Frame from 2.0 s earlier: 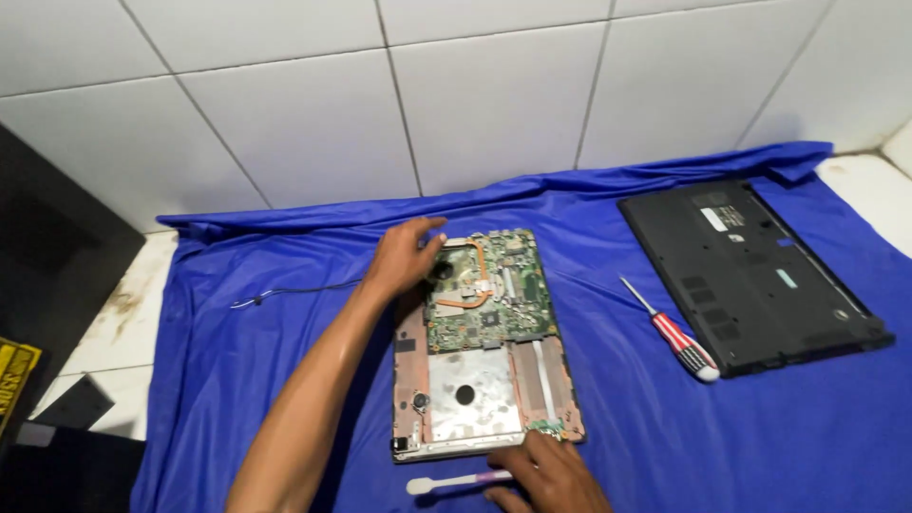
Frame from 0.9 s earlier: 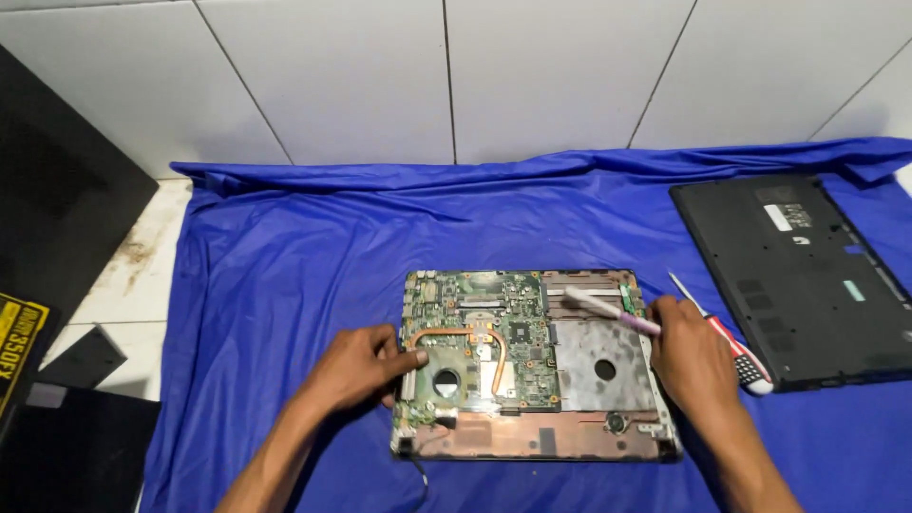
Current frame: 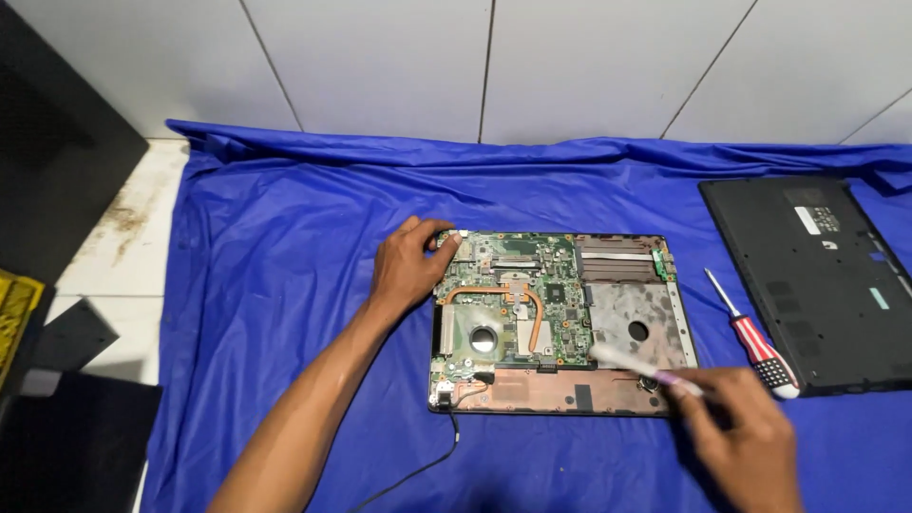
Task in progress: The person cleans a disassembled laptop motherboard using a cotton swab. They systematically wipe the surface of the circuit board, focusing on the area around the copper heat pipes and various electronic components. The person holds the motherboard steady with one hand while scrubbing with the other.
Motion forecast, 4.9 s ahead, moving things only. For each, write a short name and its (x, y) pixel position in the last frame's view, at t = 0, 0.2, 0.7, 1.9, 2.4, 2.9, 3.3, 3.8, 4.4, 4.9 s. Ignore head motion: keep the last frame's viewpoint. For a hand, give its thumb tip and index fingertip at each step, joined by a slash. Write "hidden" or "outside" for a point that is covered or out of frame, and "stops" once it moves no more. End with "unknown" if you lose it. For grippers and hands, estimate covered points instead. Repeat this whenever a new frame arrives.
white and purple toothbrush: (657, 375) (608, 380) (602, 381) (631, 356) (597, 290) (553, 289) (598, 270) (593, 276) stops
right hand: (677, 395)/(673, 377) (622, 394)/(625, 375) (614, 395)/(621, 377) (657, 363)/(661, 359) (621, 305)/(628, 295) (573, 292)/(570, 287) (613, 278)/(615, 271) (611, 285)/(612, 277) stops

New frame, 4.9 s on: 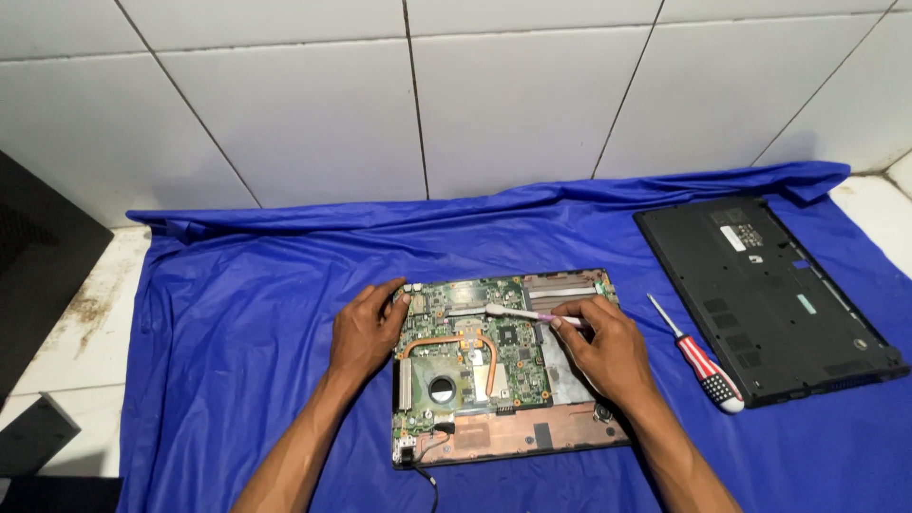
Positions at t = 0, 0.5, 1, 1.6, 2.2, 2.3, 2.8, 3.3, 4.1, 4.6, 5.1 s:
white and purple toothbrush: (540, 316) (566, 304) (546, 316) (534, 326) (522, 342) (528, 338) (533, 331) (522, 345) (530, 318) (528, 317) (522, 328)
left hand: (405, 297)/(403, 282) (405, 299)/(402, 283) (415, 353)/(388, 308) (395, 361)/(395, 338) stops
right hand: (557, 323)/(558, 315) (584, 311)/(585, 307) (569, 328)/(562, 310) (563, 339)/(553, 323) (542, 346)/(538, 335) (550, 342)/(551, 334) (557, 333)/(557, 328) (538, 347)/(538, 339) (557, 332)/(550, 315) (560, 332)/(552, 317) (548, 342)/(542, 322)

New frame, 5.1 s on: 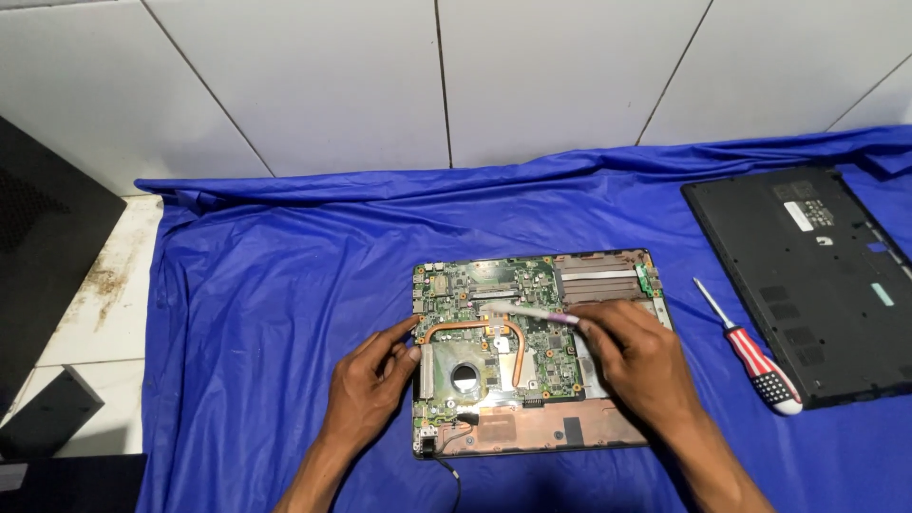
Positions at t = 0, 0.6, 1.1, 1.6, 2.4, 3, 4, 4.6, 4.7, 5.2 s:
white and purple toothbrush: (553, 316) (561, 325) (559, 341) (604, 406) (579, 427) (585, 432) (601, 451) (573, 444) (579, 443) (594, 417)
left hand: (416, 353)/(417, 319) (408, 365)/(418, 325) (418, 367)/(426, 336) (421, 367)/(426, 335) (418, 366)/(424, 336) (343, 321)/(353, 305) (404, 337)/(407, 331) (399, 332)/(406, 330) (401, 331)/(407, 328) (405, 339)/(407, 326)
right hand: (581, 333)/(576, 311) (586, 332)/(586, 313) (585, 333)/(584, 336) (618, 411)/(626, 404) (589, 436)/(602, 424) (609, 439)/(615, 432) (631, 451)/(625, 446) (599, 441)/(593, 436) (604, 440)/(597, 435) (623, 431)/(616, 411)

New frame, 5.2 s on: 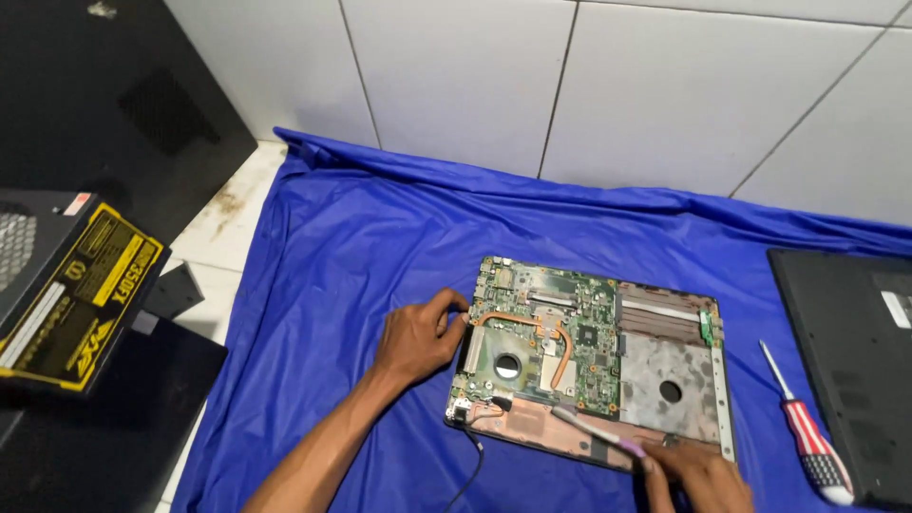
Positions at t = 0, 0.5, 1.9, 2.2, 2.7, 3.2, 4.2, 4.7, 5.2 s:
white and purple toothbrush: (620, 443) (649, 452) (641, 393) (643, 387) (588, 309) (538, 301) (511, 295) (544, 327) (633, 436)
left hand: (459, 319)/(463, 308) (459, 320)/(463, 313) (422, 293)/(426, 290) (424, 294)/(429, 293) (459, 333)/(458, 322) (463, 338)/(460, 321) (454, 327)/(458, 323) (456, 333)/(462, 319) (461, 337)/(465, 316)
right hand: (646, 464)/(644, 443) (685, 456)/(681, 455) (662, 409)/(665, 394) (665, 398)/(665, 388) (612, 314)/(622, 308) (556, 313)/(558, 307) (517, 319)/(521, 324) (547, 355)/(552, 347) (649, 478)/(636, 453)

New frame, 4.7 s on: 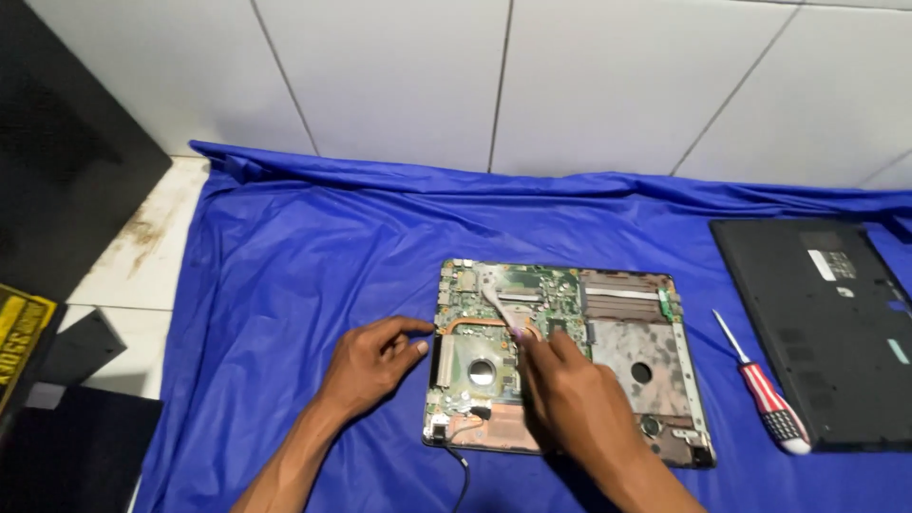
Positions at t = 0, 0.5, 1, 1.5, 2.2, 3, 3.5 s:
white and purple toothbrush: (514, 328) (612, 424) (592, 379) (575, 396) (643, 407) (619, 418) (588, 377)
left hand: (423, 345)/(429, 329) (429, 348)/(431, 325) (419, 321)/(426, 319) (418, 312)/(423, 312) (431, 312)/(427, 315) (440, 327)/(430, 316) (440, 328)/(429, 317)
right hand: (521, 357)/(524, 348) (632, 463)/(618, 441) (607, 414)/(598, 380) (594, 447)/(578, 399) (676, 416)/(689, 421) (653, 418)/(667, 425) (622, 397)/(627, 386)

